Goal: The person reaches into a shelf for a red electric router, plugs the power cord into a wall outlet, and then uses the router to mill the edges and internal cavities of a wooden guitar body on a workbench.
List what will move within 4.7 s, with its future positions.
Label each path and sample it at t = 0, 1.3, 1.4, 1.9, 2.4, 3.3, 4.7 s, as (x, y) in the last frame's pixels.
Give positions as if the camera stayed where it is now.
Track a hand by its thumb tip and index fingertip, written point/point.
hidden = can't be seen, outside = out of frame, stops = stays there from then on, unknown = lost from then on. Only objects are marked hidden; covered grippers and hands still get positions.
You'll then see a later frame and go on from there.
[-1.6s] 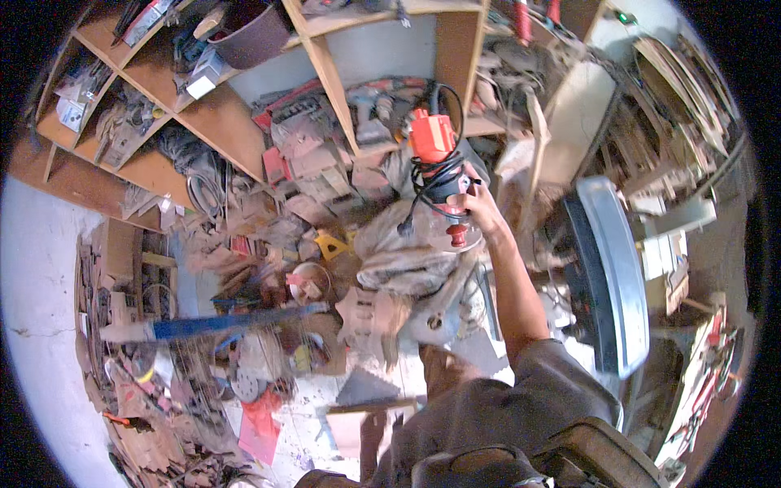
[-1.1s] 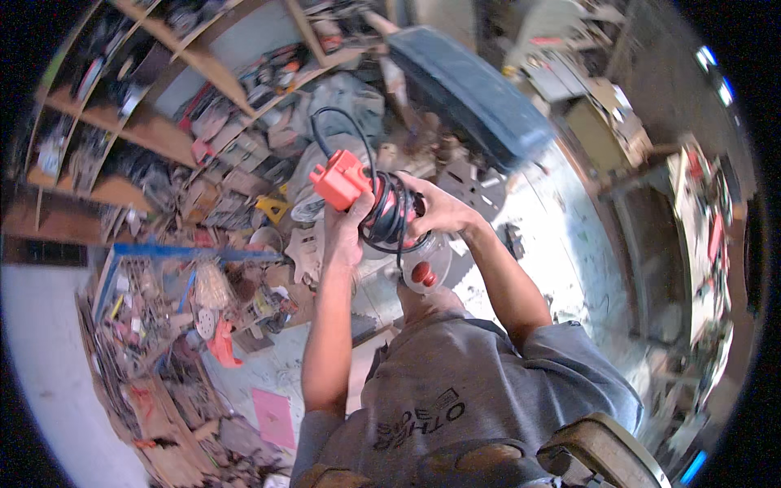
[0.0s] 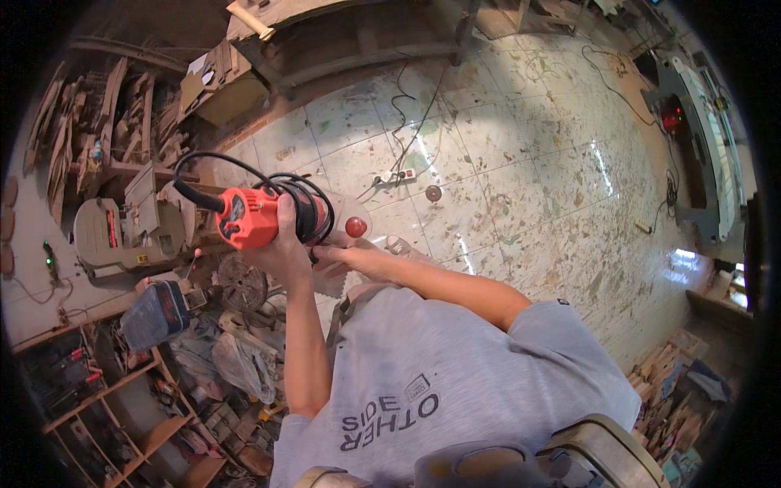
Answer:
red electric router with black cord: (281, 217) (259, 203) (276, 173) (232, 207) (246, 175) (226, 205) (259, 181)
left hand: (280, 194)/(255, 197) (220, 188)/(237, 162) (209, 179)/(237, 148) (210, 179)/(218, 161) (182, 178)/(210, 142) (148, 219)/(191, 152) (187, 184)/(231, 136)
right hand: (316, 247)/(308, 250) (403, 103)/(414, 107) (408, 160)/(414, 158) (387, 168)/(376, 170) (350, 278)/(334, 271) (385, 88)/(381, 98) (389, 99)/(380, 95)

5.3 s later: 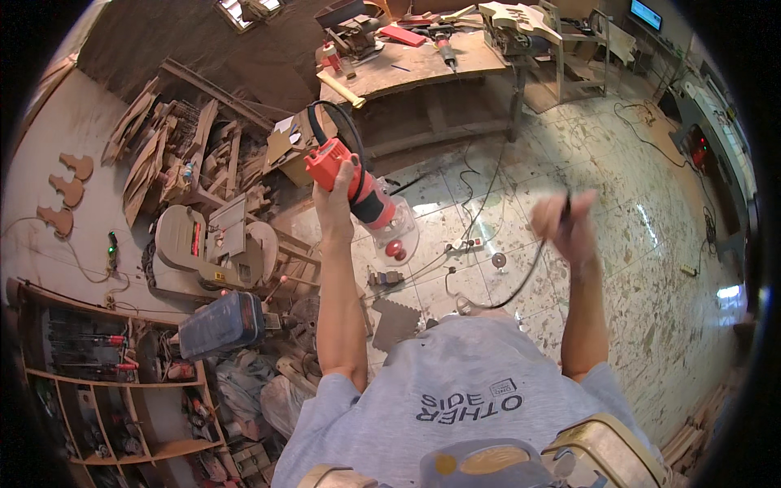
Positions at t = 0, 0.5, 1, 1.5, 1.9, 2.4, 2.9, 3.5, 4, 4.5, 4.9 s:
red electric router with black cord: (354, 189) (394, 176) (364, 189) (387, 217) (379, 225) (360, 225) (355, 261) (356, 256) (385, 254) (403, 282) (415, 293)
thin kinked black power cord with plug: (465, 183) (465, 183) (465, 183) (465, 183) (465, 183) (465, 183) (465, 183) (465, 183) (465, 183) (465, 183) (489, 200)
left hand: (347, 161)/(343, 153) (337, 151)/(377, 131) (331, 166)/(349, 153) (350, 180)/(390, 176) (341, 188)/(384, 184) (313, 199)/(360, 187) (318, 253)/(360, 233) (341, 244)/(362, 245) (369, 247)/(385, 246) (389, 277)/(396, 278) (403, 291)/(410, 290)
right hand: (576, 207)/(552, 234) (460, 238)/(456, 224) (521, 179)/(513, 193) (408, 251)/(419, 221) (415, 214)/(415, 228) (404, 253)/(421, 265) (391, 272)/(409, 289) (421, 233)/(419, 243) (478, 233)/(487, 243) (473, 254)/(484, 261) (488, 252)/(493, 256)

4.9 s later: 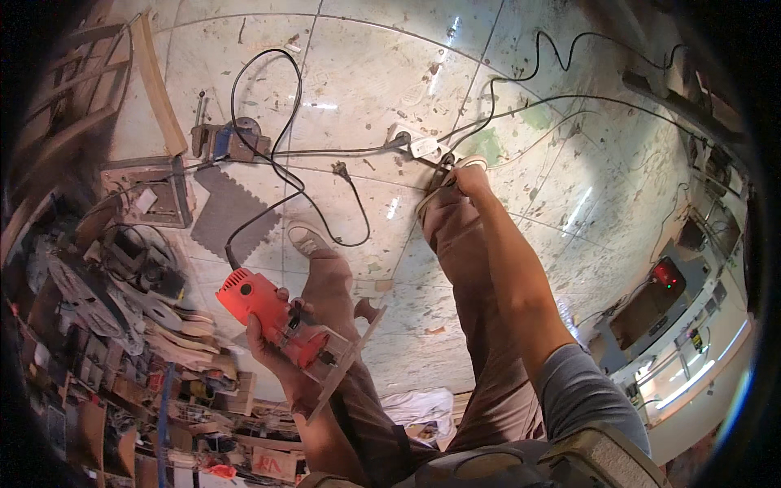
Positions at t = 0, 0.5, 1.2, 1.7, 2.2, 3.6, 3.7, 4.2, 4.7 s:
red electric router with black cord: (276, 320) (281, 319) (262, 316) (272, 308) (269, 303) (275, 301) (276, 301) (273, 300) (299, 393)
thin kinked black power cord with plug: (515, 79) (511, 54) (522, 15) stops
left hand: (248, 314)/(265, 282) (249, 313)/(273, 283) (236, 316)/(259, 282) (246, 306)/(267, 281) (247, 302)/(260, 269) (253, 298)/(268, 272) (253, 298)/(269, 272) (251, 298)/(268, 270) (293, 416)/(278, 331)
right hand: (456, 172)/(458, 184) (438, 102)/(427, 119) (359, 179)/(368, 173) (457, 166)/(468, 164) (457, 163)/(465, 162) (454, 159)/(462, 159) (455, 159)/(462, 159) (450, 159)/(453, 158) (497, 244)/(490, 228)

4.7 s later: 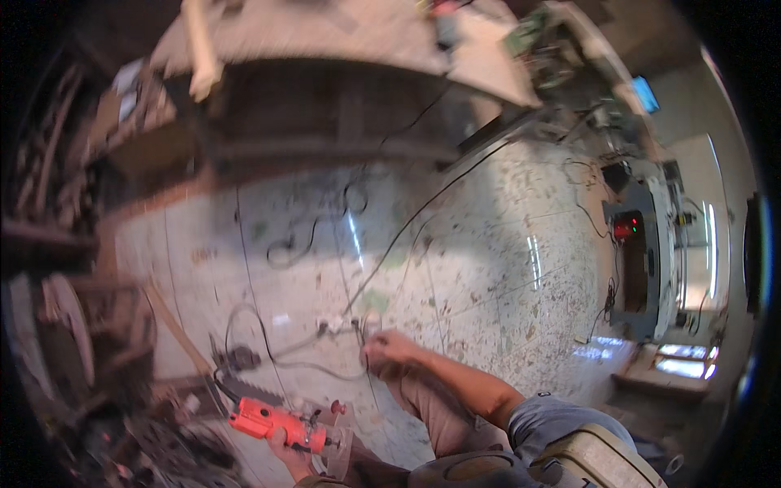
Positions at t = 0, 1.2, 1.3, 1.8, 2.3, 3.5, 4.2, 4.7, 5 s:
red electric router with black cord: (283, 427) (742, 204) hidden hidden (699, 81) (644, 75) stops

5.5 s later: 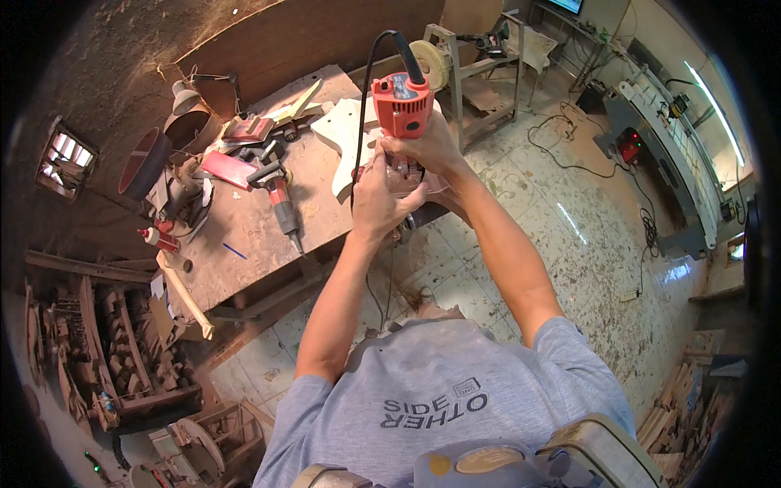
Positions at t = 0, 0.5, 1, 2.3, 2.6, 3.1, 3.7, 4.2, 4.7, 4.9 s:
red electric router with black cord: (403, 122) (400, 121) (401, 122) (401, 121) (399, 118) (401, 117) (410, 127) (416, 133) (400, 123) (403, 119)
left hand: (426, 188)/(379, 140) (403, 187)/(388, 146) (402, 183)/(385, 143) (370, 144)/(367, 125) (377, 80)/(375, 71) (350, 97)/(343, 99) (390, 209)/(385, 161) (391, 211)/(385, 178) (381, 198)/(374, 167) (385, 197)/(379, 163)

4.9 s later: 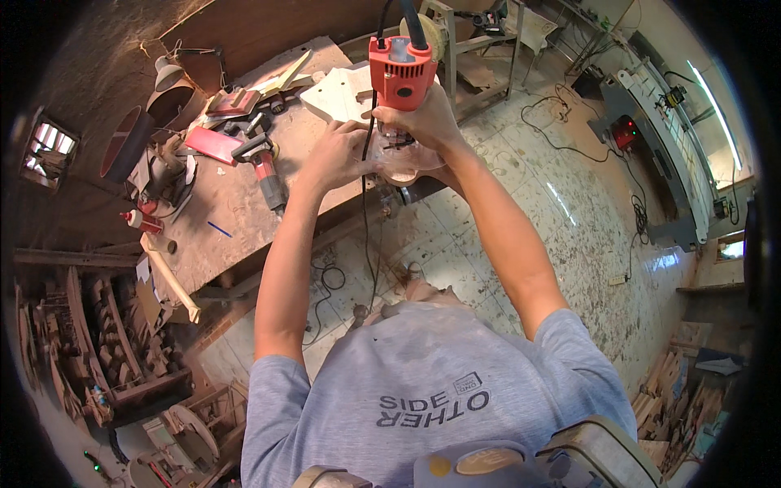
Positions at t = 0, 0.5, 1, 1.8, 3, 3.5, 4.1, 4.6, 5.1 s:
red electric router with black cord: (400, 89) (408, 94) (412, 100) (411, 97) (450, 121) (445, 121) (462, 123) (455, 129) (452, 125)
left hand: (378, 171)/(372, 135) (381, 171)/(373, 139) (379, 176)/(375, 140) (338, 147)/(338, 143) (380, 146)/(395, 128) (385, 140)/(401, 116) (395, 142)/(408, 118) stops
right hand: (378, 114)/(387, 94) (384, 118)/(393, 102) (382, 124)/(392, 109) (380, 121)/(392, 103) (400, 129)/(420, 117) (393, 120)/(415, 119) (405, 124)/(430, 118) (404, 127)/(425, 125) (401, 123)/(423, 121)

